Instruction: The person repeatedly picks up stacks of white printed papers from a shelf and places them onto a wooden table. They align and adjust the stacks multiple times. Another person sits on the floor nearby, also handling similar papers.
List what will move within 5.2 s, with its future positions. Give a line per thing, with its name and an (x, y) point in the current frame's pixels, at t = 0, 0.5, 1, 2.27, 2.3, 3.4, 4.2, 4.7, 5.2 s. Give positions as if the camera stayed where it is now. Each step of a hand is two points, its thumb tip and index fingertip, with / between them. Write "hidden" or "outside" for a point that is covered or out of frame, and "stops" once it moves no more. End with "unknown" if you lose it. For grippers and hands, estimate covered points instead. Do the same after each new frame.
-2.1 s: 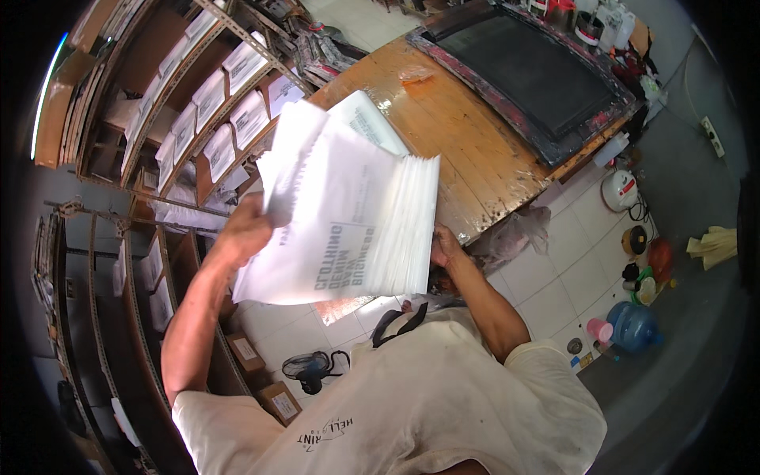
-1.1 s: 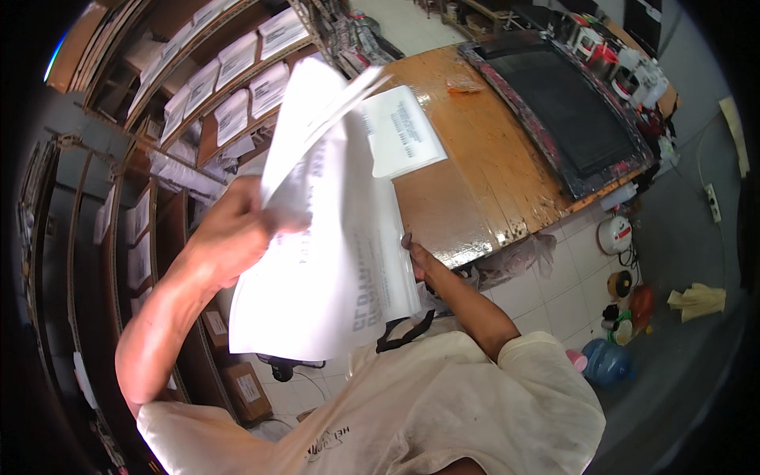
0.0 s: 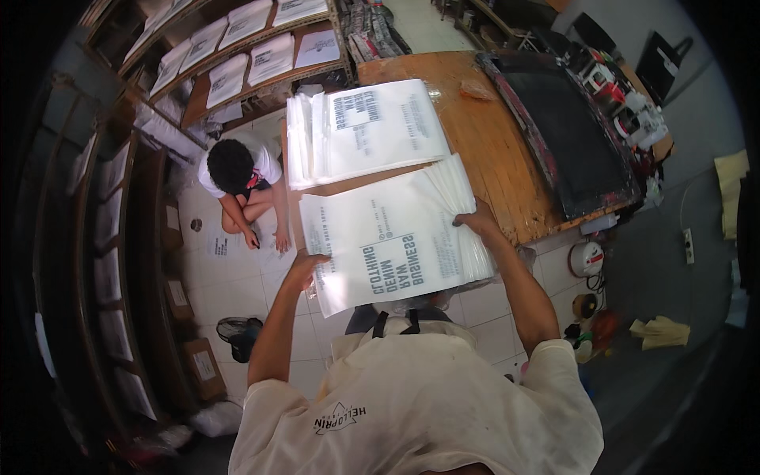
stack of white printed sheets: (392, 237) (395, 238) (411, 214) (409, 233) (409, 232) (377, 160) (362, 140) (364, 139) (368, 136)
left hand: (326, 258)/(327, 246) (328, 255)/(322, 242) (324, 260)/(314, 247) (346, 259)/(342, 254) (346, 254)/(343, 250) (306, 183)/(295, 185) (305, 136)/(295, 136) (306, 139)/(296, 133) (345, 138)/(329, 120)
right hand: (457, 223)/(463, 199) (458, 225)/(463, 204) (467, 246)/(485, 222) (473, 223)/(476, 208) (473, 224)/(475, 207) (454, 147)/(457, 133) (414, 124)/(424, 123) (414, 122)/(425, 120) (406, 116)/(435, 98)

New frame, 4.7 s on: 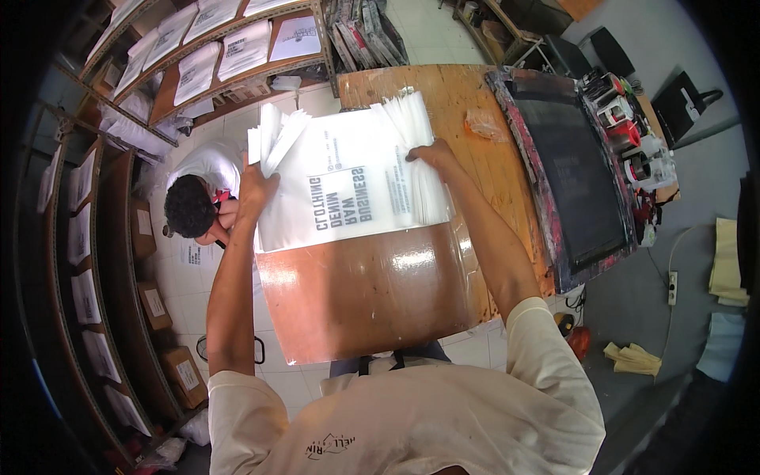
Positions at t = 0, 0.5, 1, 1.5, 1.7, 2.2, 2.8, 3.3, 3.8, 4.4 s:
left hand: (277, 175)/(266, 166) (324, 181)/(305, 155) (351, 194)/(332, 178) (302, 190)/(306, 159) (297, 192)/(296, 168) (290, 188)/(288, 164) (284, 177)/(258, 157) (297, 177)/(248, 158) (283, 176)/(278, 172) (286, 176)/(286, 170)
right hand: (409, 157)/(421, 151) (400, 151)/(437, 128) (330, 157)/(332, 163) (348, 170)/(349, 167) (349, 169)/(351, 166) (332, 165)/(342, 159) (272, 173)/(304, 160) (348, 151)/(370, 140) (407, 177)/(446, 164) (414, 179)/(442, 162)

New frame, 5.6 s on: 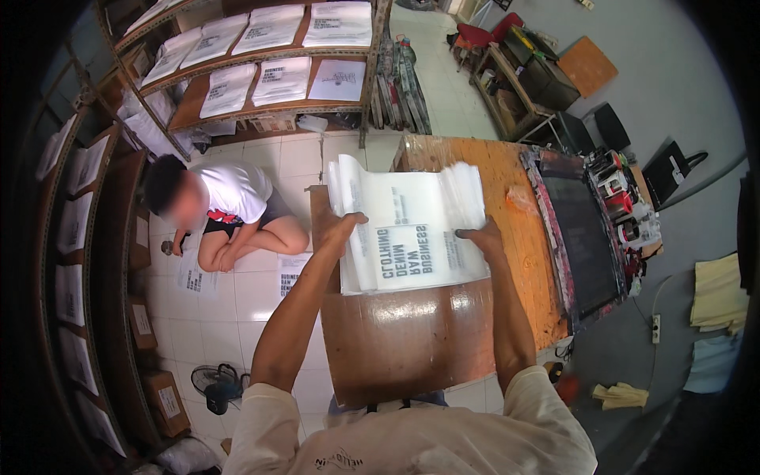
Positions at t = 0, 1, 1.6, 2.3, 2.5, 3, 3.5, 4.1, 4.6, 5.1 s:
stack of white printed sheets: (410, 229) (369, 221) (426, 221) (445, 271) (444, 274) (451, 271) (446, 272) (424, 256) (426, 250) (431, 257)
left hand: (359, 220)/(346, 206) (371, 216)/(351, 196) (422, 238)/(396, 204) (458, 304)/(388, 270) (458, 304)/(384, 270) (455, 303)/(381, 276) (450, 301)/(375, 282) (443, 301)/(374, 282) (451, 297)/(386, 289) (452, 299)/(406, 286)
right hand: (452, 232)/(472, 210) (373, 227)/(394, 221) (426, 249)/(422, 231) (469, 281)/(488, 212) (443, 272)/(446, 214) (432, 253)/(420, 205) (453, 275)/(452, 204) (433, 293)/(455, 260) (429, 289)/(443, 261) (438, 298)/(432, 253)

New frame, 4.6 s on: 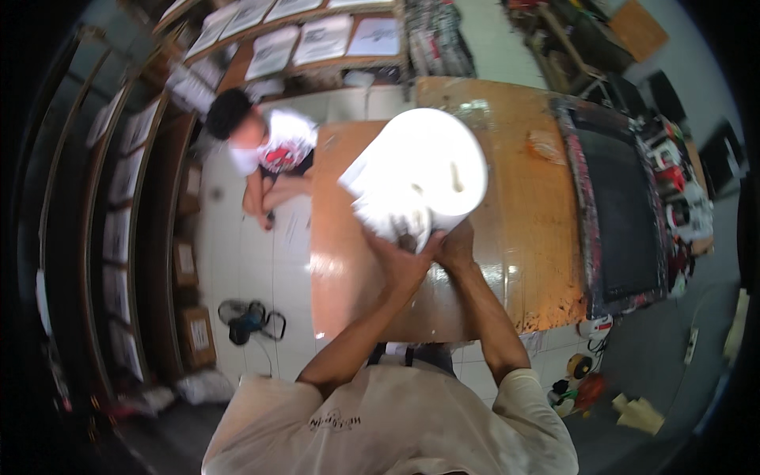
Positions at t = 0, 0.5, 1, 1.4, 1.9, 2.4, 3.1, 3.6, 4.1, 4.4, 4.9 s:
stack of white printed sheets: (418, 184) (421, 191) (390, 195) (356, 175) (358, 305) (404, 378) (388, 384) (326, 399) (302, 400) (290, 414) (322, 406)
left hand: (438, 237)/(370, 219) (438, 239)/(390, 218) (436, 227)/(403, 209) (371, 203)/(350, 187) (367, 286)/(370, 273) (409, 363)/(409, 336) (401, 361)/(409, 353) (301, 391)/(332, 376) (283, 406)/(309, 385) (286, 407)/(311, 384) (291, 403)/(313, 383)
right hand: (422, 228)/(439, 199) (425, 236)/(426, 189) (412, 239)/(421, 185) (392, 153)/(378, 144) (356, 343)/(353, 336) (545, 235)/(545, 226) (481, 357)/(476, 350) (344, 377)/(342, 350) (312, 372)/(310, 355) (330, 351)/(323, 344) (228, 343)/(218, 335)

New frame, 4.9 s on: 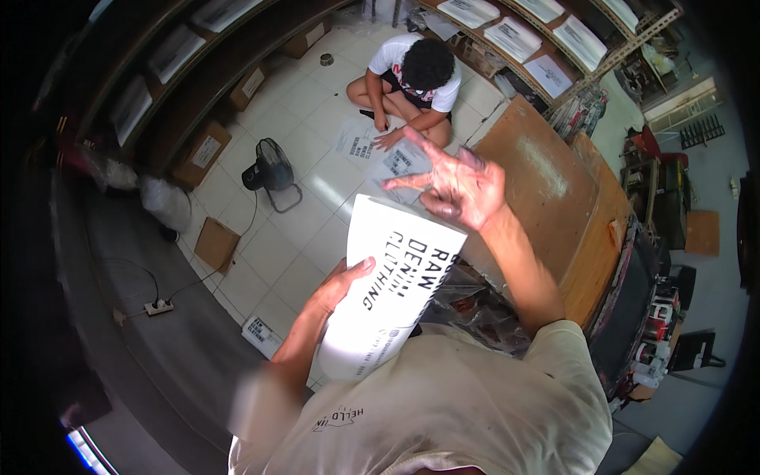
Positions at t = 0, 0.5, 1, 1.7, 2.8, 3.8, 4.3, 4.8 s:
stack of white printed sheets: (386, 285) (391, 295) (381, 300) (351, 296) (373, 302) (383, 356) (337, 367) (335, 340)
thin rubber band: (437, 190) (448, 237) (452, 257) (394, 276) (370, 292) (372, 344) (339, 368) (338, 343)
left hand: (369, 258)/(381, 259) (384, 284)/(379, 265) (378, 281)/(374, 270) (347, 261)/(353, 263) (333, 286)/(347, 273) (367, 376)/(356, 369) (337, 389)/(327, 386) (327, 348)/(312, 355)
right hand: (462, 144)/(409, 133) (469, 247)/(452, 209) (466, 247)/(457, 257) (435, 310)/(405, 285) (431, 291)/(407, 277) (402, 332)/(391, 338) (359, 347)/(345, 353) (344, 326)/(342, 329)

